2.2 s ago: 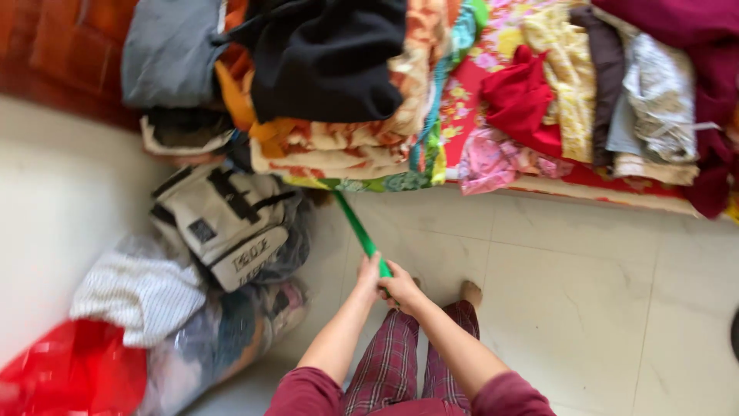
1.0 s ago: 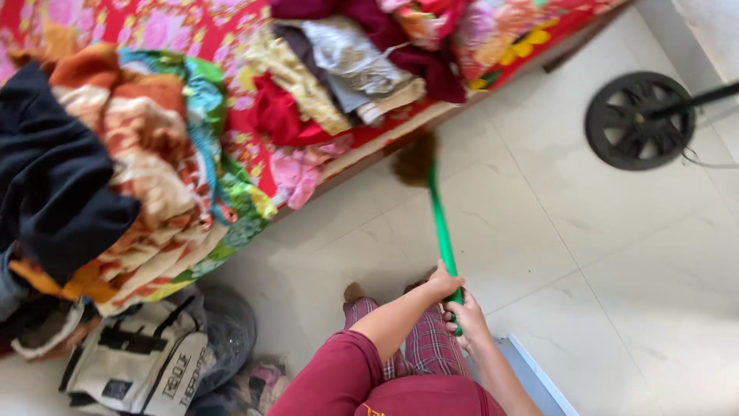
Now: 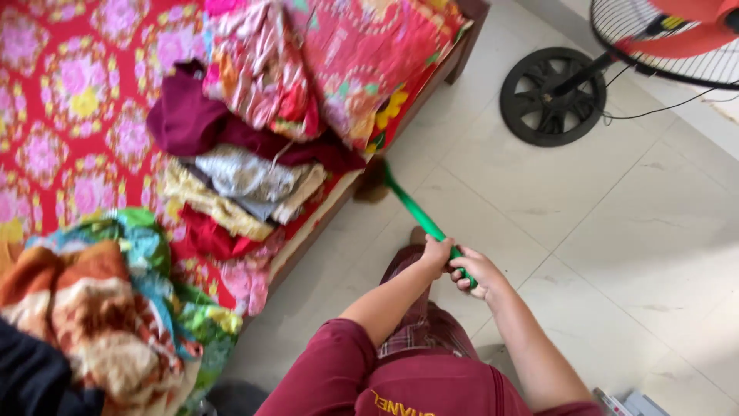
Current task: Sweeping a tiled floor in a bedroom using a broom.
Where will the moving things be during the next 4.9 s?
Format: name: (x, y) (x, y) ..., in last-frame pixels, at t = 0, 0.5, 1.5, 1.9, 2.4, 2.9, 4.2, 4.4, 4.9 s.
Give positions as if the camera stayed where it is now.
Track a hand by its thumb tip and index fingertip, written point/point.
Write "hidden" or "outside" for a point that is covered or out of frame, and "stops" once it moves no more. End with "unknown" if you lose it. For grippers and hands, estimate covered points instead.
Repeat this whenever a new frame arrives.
green-handled straw broom: (415, 211) (549, 224) (530, 74) (544, 63) (560, 149) (493, 173) (339, 330) (305, 345) (294, 312)
left hand: (452, 238)/(433, 236) (515, 256)/(507, 257) (542, 115)/(525, 118) (537, 121)/(532, 123) (544, 193)/(535, 198) (511, 228)/(500, 225) (406, 362)/(407, 362) (370, 361)/(375, 361) (352, 307)/(350, 308)
right hand: (451, 264)/(445, 248) (482, 237)/(490, 232) (541, 124)/(535, 128) (554, 92)/(546, 95) (539, 189)/(535, 192) (519, 240)/(512, 239) (413, 404)/(403, 369) (384, 392)/(369, 364) (361, 321)/(351, 307)

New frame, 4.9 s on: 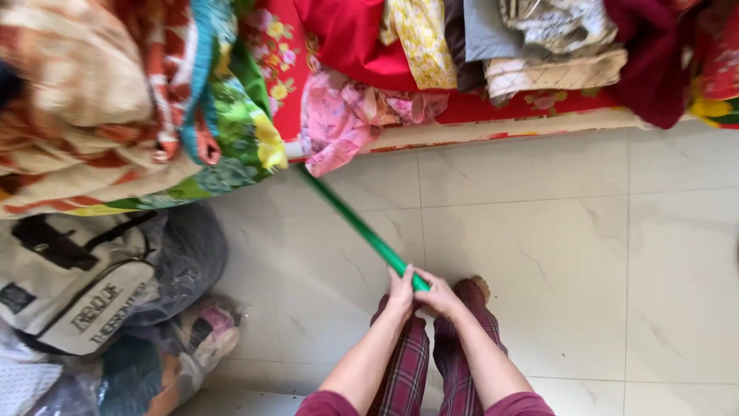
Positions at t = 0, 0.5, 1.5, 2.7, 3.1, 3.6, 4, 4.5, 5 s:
green-handled straw broom: (341, 208) (471, 193) (435, 217) (419, 257) (337, 214) (450, 170) (471, 169) (567, 183) (566, 242)
left hand: (407, 263)/(400, 258) (470, 274)/(457, 247) (433, 321)/(425, 298) (455, 381)/(452, 365) (417, 265)/(419, 263) (464, 209)/(457, 200) (484, 221)/(468, 202) (512, 251)/(512, 223) (521, 334)/(512, 294)
right hand: (413, 292)/(411, 265) (452, 295)/(459, 278) (408, 351)/(427, 324) outside/(439, 405) (431, 296)/(429, 290) (450, 237)/(454, 235) (474, 248)/(477, 240) (495, 258)/(484, 256) (487, 344)/(479, 345)

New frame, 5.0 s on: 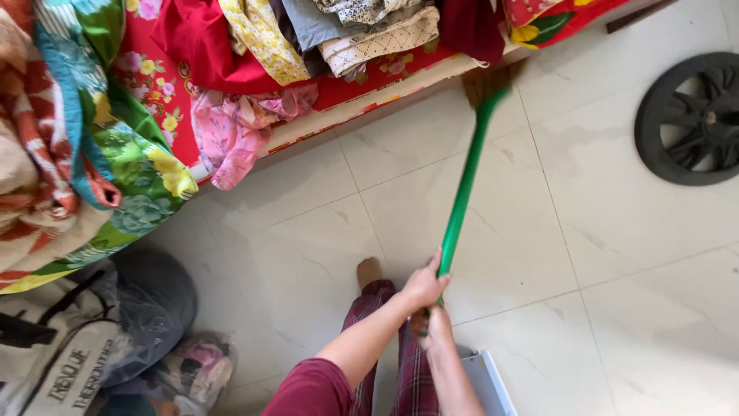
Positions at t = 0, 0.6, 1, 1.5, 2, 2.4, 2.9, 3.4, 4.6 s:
green-handled straw broom: (466, 185) (530, 128) (572, 244) (600, 305) (605, 205) (695, 364) (579, 367) outside outside
left hand: (446, 277)/(433, 245) (502, 221)/(493, 186) (503, 351)/(502, 305) (534, 399)/(524, 352) (555, 342)/(541, 278) (582, 406)/(583, 350) outside outside outside
right hand: (429, 296)/(424, 300) (474, 232)/(466, 240) (465, 357)/(462, 349) (487, 407)/(479, 410) (502, 352)/(500, 342) (570, 397)/(564, 405) outside outside outside

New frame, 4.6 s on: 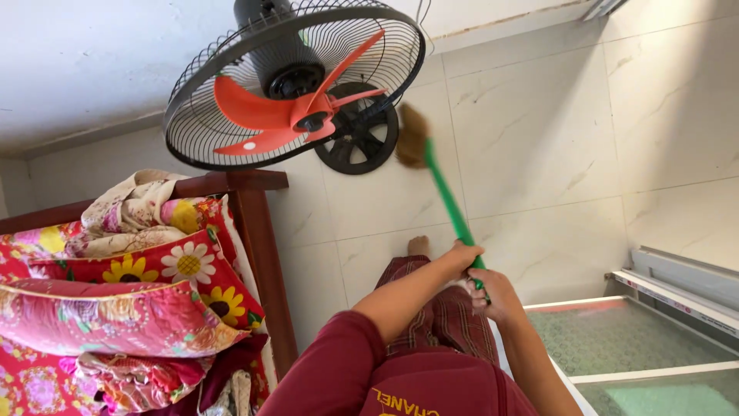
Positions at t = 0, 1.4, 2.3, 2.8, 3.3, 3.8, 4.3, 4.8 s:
green-handled straw broom: (445, 194) (515, 119) (615, 60) (700, 75) outside (726, 75) outside outside
left hand: (484, 246)/(468, 243) (568, 183)/(534, 181) (625, 128)/(583, 114) (664, 149)/(641, 147) (705, 184)/(683, 189) (708, 158)/(680, 169) outside outside
right hand: (472, 272)/(471, 275) (565, 210)/(565, 217) (632, 133)/(624, 140) (660, 140)/(653, 141) (718, 160)/(711, 166) outside outside outside

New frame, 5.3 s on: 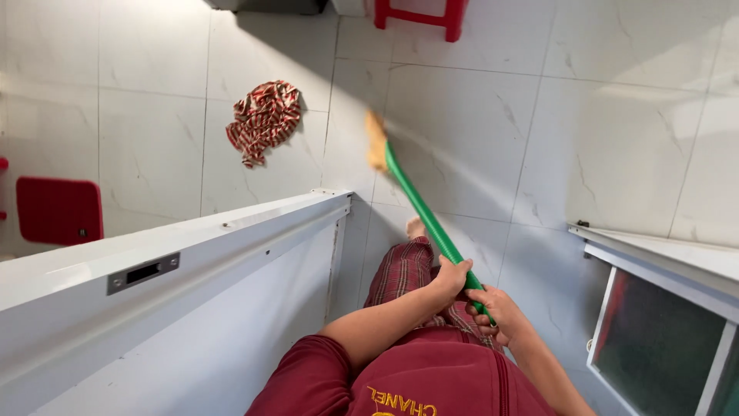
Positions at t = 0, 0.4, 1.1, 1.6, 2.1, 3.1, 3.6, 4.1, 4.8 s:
green-handled straw broom: (423, 211) (519, 214) (581, 316) (629, 224) (590, 194) (572, 359) (547, 353) outside outside
left hand: (471, 259)/(455, 253) (519, 278)/(511, 274) (566, 341)/(550, 342) (576, 285)/(563, 277) (563, 266)/(551, 256) (531, 378)/(519, 384) (500, 408)/(484, 415) outside outside
right hand: (470, 291)/(471, 295) (499, 309)/(496, 308) (549, 343)/(547, 352) (564, 297)/(565, 297) (569, 303)/(563, 295) outside/(552, 410) outside outside outside

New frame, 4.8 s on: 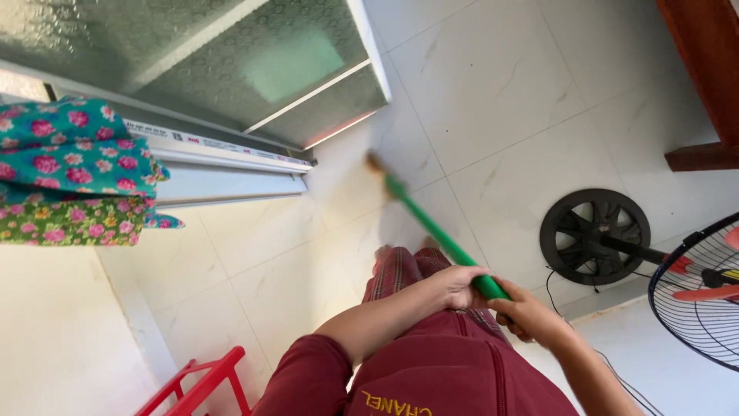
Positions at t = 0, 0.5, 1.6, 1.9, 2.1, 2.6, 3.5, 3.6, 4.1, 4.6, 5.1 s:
green-handled straw broom: (433, 229) (542, 111) (540, 81) (551, 67) (521, 79) outside outside outside outside outside outside
left hand: (490, 268)/(497, 281) (535, 167)/(537, 170) (588, 134)/(591, 150) (596, 116)/(602, 130) (570, 119)/(578, 130) (619, 37)/(616, 55) outside outside outside outside outside
right hand: (490, 306)/(485, 281) (517, 178)/(527, 167) (598, 133)/(600, 120) (611, 126)/(615, 98) (594, 118)/(582, 108) (637, 23)/(625, 22) outside outside outside outside outside

